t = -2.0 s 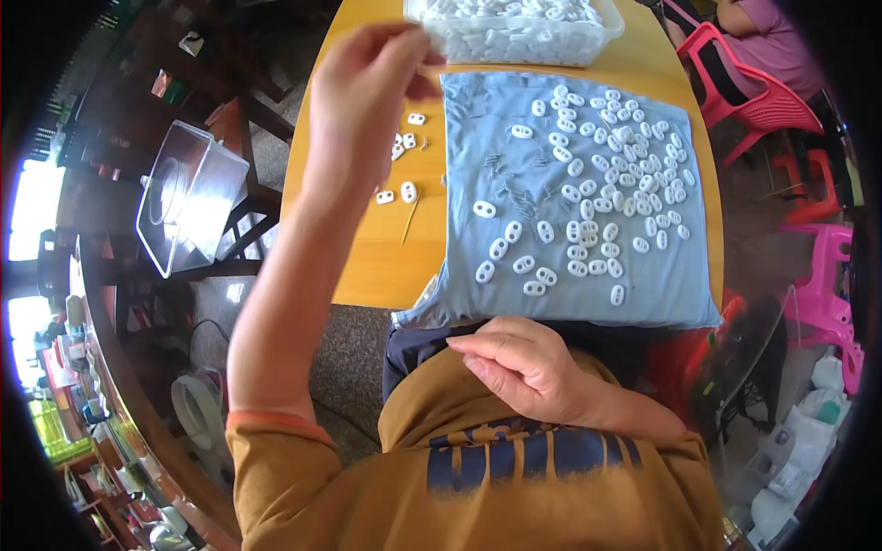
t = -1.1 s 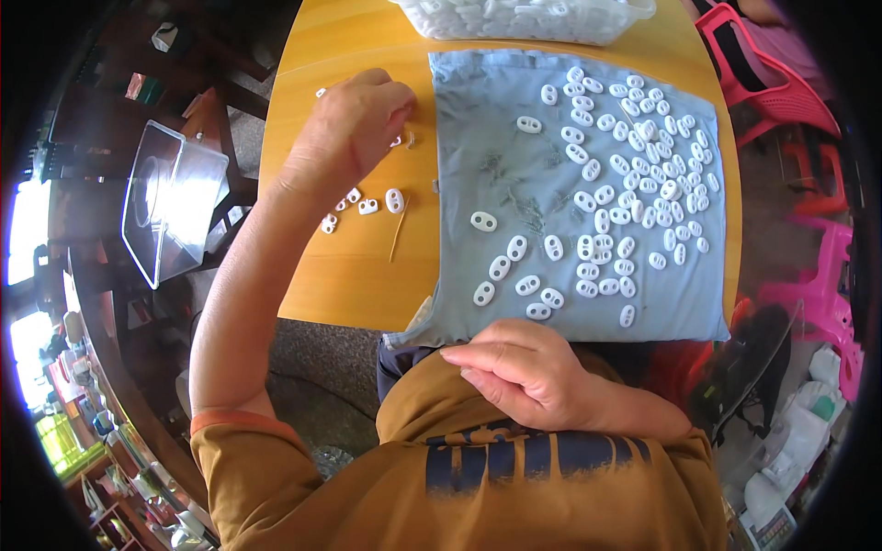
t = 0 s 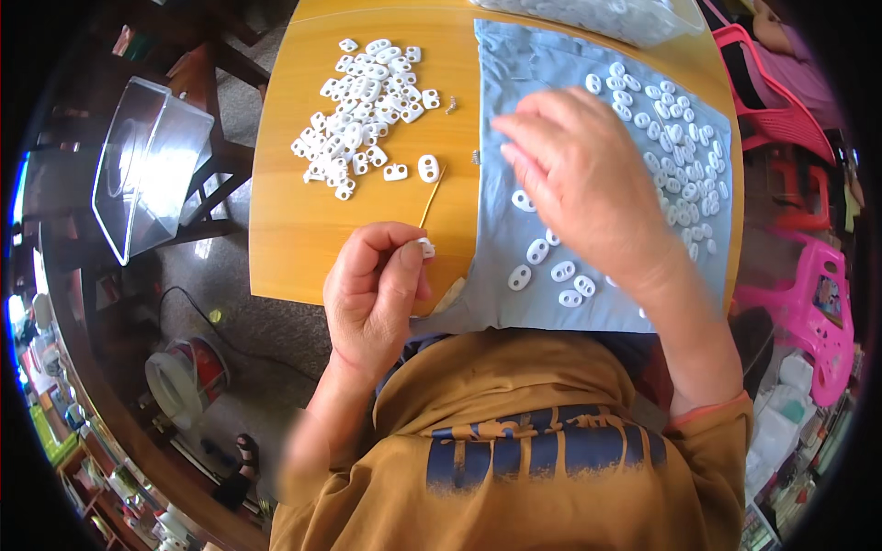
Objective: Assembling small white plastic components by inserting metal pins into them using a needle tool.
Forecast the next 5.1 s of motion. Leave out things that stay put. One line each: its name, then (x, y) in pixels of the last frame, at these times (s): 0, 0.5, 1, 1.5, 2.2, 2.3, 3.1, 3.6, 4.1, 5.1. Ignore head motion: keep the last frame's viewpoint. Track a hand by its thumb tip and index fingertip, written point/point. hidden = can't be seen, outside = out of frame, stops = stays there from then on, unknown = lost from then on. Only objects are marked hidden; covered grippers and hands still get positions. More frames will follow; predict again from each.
white cord lock insert: (427, 248) (419, 258) (422, 255) (481, 280) (493, 285) (492, 284) (499, 282) (501, 284) (502, 282) (399, 274)
small metal spring: hidden hidden hidden (506, 284) (508, 287) (507, 286) (510, 283) (516, 284) (521, 282) (413, 269)
left hand: (411, 248)/(419, 238) (403, 255)/(410, 247) (407, 255)/(412, 244) (463, 284)/(470, 259) (479, 295)/(487, 268) (477, 294)/(485, 269) (489, 292)/(497, 272) (487, 294)/(491, 269) (492, 293)/(495, 272) (384, 281)/(387, 262)
right hand: (527, 149)/(527, 146) (575, 149)/(582, 151) (565, 158)/(574, 160) (533, 283)/(545, 277) (530, 288)/(538, 279) (531, 286)/(539, 278) (529, 282)/(537, 274) (531, 290)/(536, 280) (522, 290)/(526, 279) (435, 172)/(440, 160)

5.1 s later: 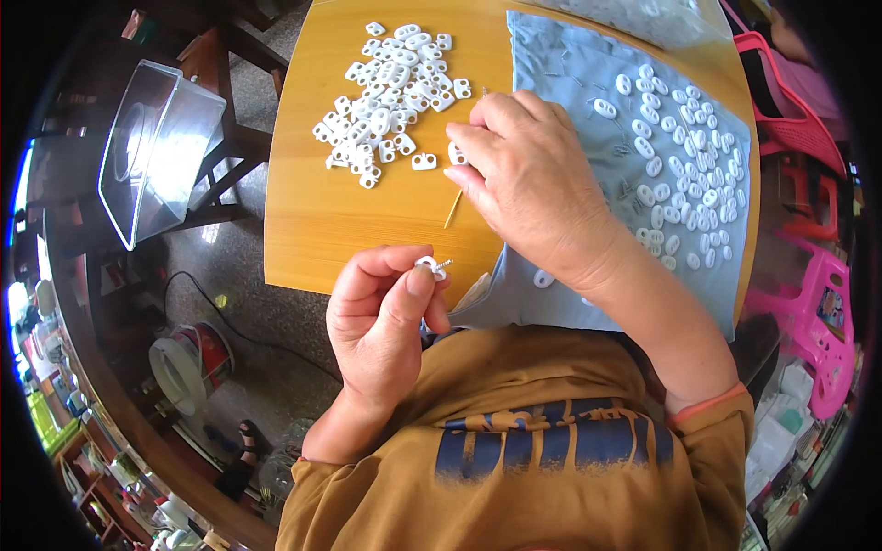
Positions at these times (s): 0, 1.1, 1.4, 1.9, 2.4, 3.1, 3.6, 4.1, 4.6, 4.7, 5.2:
white cord lock insert: (430, 267) (544, 318) (553, 304) (540, 286) (552, 290) (558, 301) (571, 312) (561, 316) (562, 283) (563, 228) hidden
small metal spring: (445, 263) (563, 317) (567, 296) (553, 281) hidden hidden hidden hidden hidden hidden hidden
white oval cord lock shell: (456, 153) (590, 308) (581, 268) (576, 271) (573, 279) (569, 287) (579, 300) (567, 307) (569, 276) (574, 221) hidden
left hand: (415, 274)/(418, 254) (532, 326)/(539, 307) (537, 316)/(541, 298) (529, 295)/(525, 276) (543, 305)/(540, 280) (544, 317)/(540, 242) (549, 328)/(560, 256) (544, 329)/(552, 274) (538, 297)/(550, 240) (545, 246)/(556, 181) outside
right hand: (468, 163)/(474, 152) (609, 298)/(578, 279) (603, 261)/(574, 248) (596, 280)/(578, 260) (579, 290)/(584, 269) (578, 310)/(592, 270) (580, 322)/(589, 276) (571, 317)/(574, 290) (583, 315)/(607, 256) (594, 312)/(621, 250) (594, 315)/(594, 288)

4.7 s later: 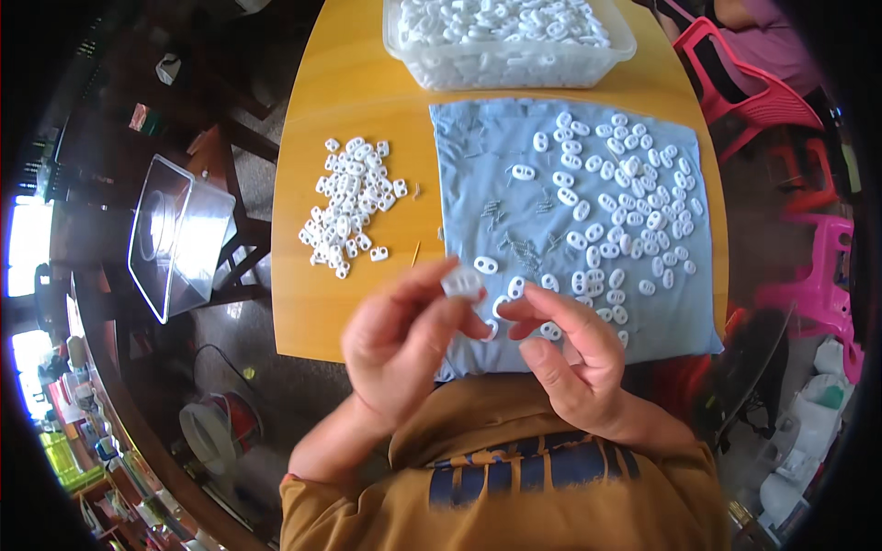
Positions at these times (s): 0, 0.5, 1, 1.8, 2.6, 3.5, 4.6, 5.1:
white cord lock insert: (379, 253) (379, 253) (379, 253) (433, 301) (540, 322) (604, 305) (574, 317) (568, 321)
left hand: (451, 304)/(450, 254) (392, 36)/(392, 17) (373, 273)/(370, 255) (413, 309)/(417, 298) (491, 302)/(496, 282) (538, 252)/(536, 249) (550, 335)/(532, 302) (544, 341)/(528, 308)
right hand: (517, 351)/(523, 295) (520, 353)/(507, 331) (485, 356)/(466, 344) (495, 350)/(480, 329) (548, 334)/(540, 324) (604, 318)/(604, 296) (579, 326)/(575, 308) (572, 332)/(572, 317)

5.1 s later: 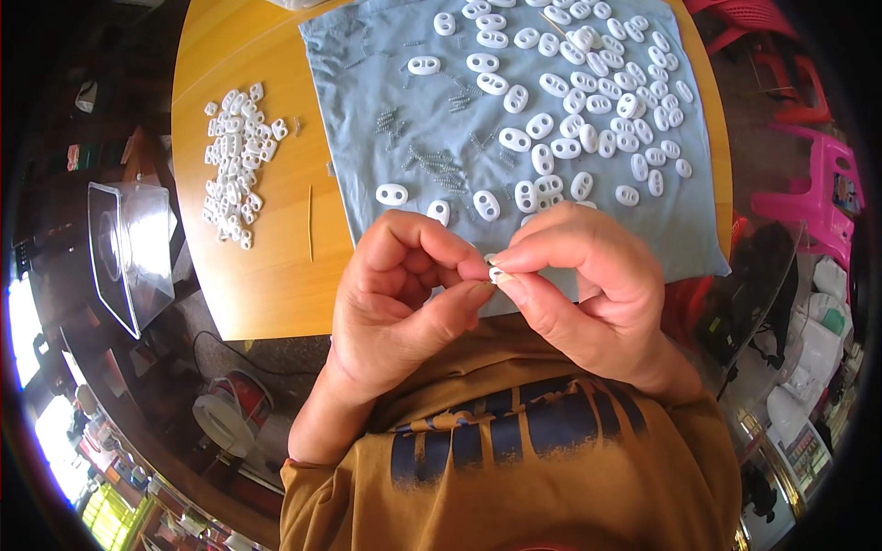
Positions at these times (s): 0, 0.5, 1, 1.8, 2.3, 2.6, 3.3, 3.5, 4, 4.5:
white cord lock insert: (499, 274) (493, 275) (491, 273) (498, 254) (491, 254) (490, 259) (470, 253) (454, 255) (459, 251) (382, 254)
small metal spring: (488, 275) hidden hidden hidden hidden hidden (460, 248) (447, 256) hidden hidden
left hand: (481, 296)/(450, 254) (478, 292)/(450, 255) (477, 292)/(450, 255) (477, 282)/(449, 236) (474, 283)/(440, 243) (474, 285)/(448, 242) (473, 283)/(445, 254) (459, 275)/(436, 265) (453, 280)/(442, 260) (387, 275)/(375, 258)
right hand: (516, 282)/(510, 264) (512, 276)/(504, 265) (511, 272)/(507, 259) (510, 258)/(510, 243) (508, 258)/(503, 240) (508, 264)/(502, 250) (499, 249)/(483, 225) (482, 262)/(467, 235) (463, 264)/(453, 244) (398, 261)/(386, 242)

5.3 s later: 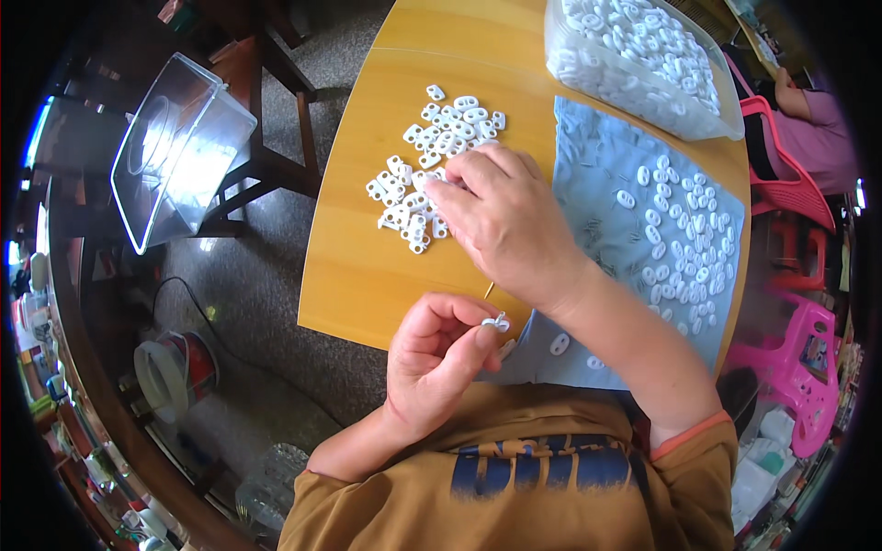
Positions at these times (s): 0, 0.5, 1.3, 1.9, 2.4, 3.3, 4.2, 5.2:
white cord lock insert: (496, 324) (497, 320) (539, 335) (538, 335) (535, 335) (548, 340) (558, 343) (571, 365)
small metal spring: (502, 315) (504, 312) (548, 328) (548, 329) (546, 329) (557, 334) hidden hidden
white oval cord lock shell: hidden (442, 208) (562, 308) (557, 323) (567, 329) (573, 327) (569, 333) (574, 359)
left hand: (484, 330)/(476, 318) (485, 327)/(481, 313) (529, 339)/(522, 321) (531, 339)/(525, 321) (526, 336)/(518, 320) (540, 342)/(536, 328) (544, 350)/(544, 317) (550, 378)/(561, 335)
right hand: (459, 209)/(442, 188) (459, 215)/(452, 205) (584, 302)/(569, 286) (580, 326)/(552, 299) (583, 333)/(560, 311) (582, 339)/(567, 315) (581, 342)/(565, 317) (571, 380)/(571, 324)

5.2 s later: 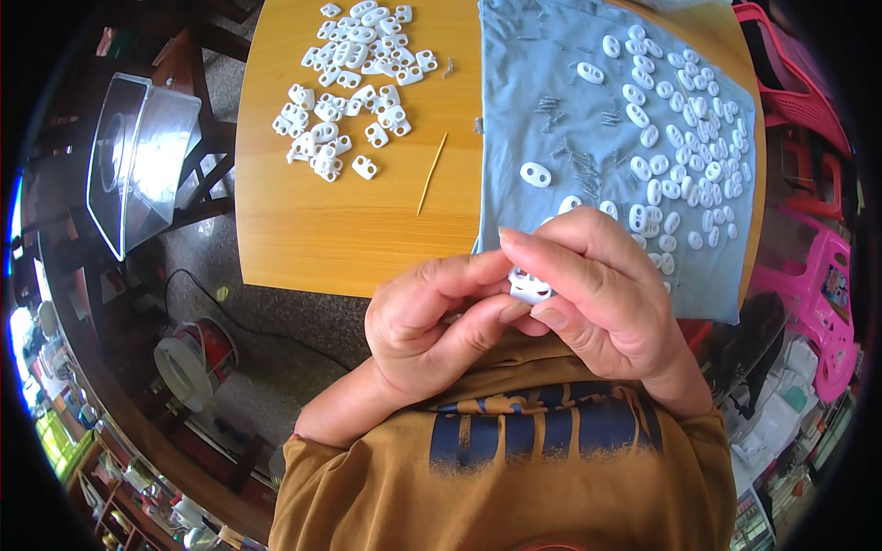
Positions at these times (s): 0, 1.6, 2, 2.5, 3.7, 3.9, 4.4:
white cord lock insert: (528, 293) (495, 314) (505, 279) hidden hidden hidden hidden
white oval cord lock shell: (531, 284) (495, 305) (506, 272) hidden hidden hidden hidden
left hand: (508, 311)/(511, 252) (482, 331)/(464, 290) (482, 288)/(474, 250) unknown
right hand: (530, 314)/(505, 234) (502, 316)/(481, 278) (526, 306)/(513, 238) (587, 305)/(573, 271) (544, 286)/(532, 256) (534, 293)/(519, 261) (531, 291)/(518, 263)

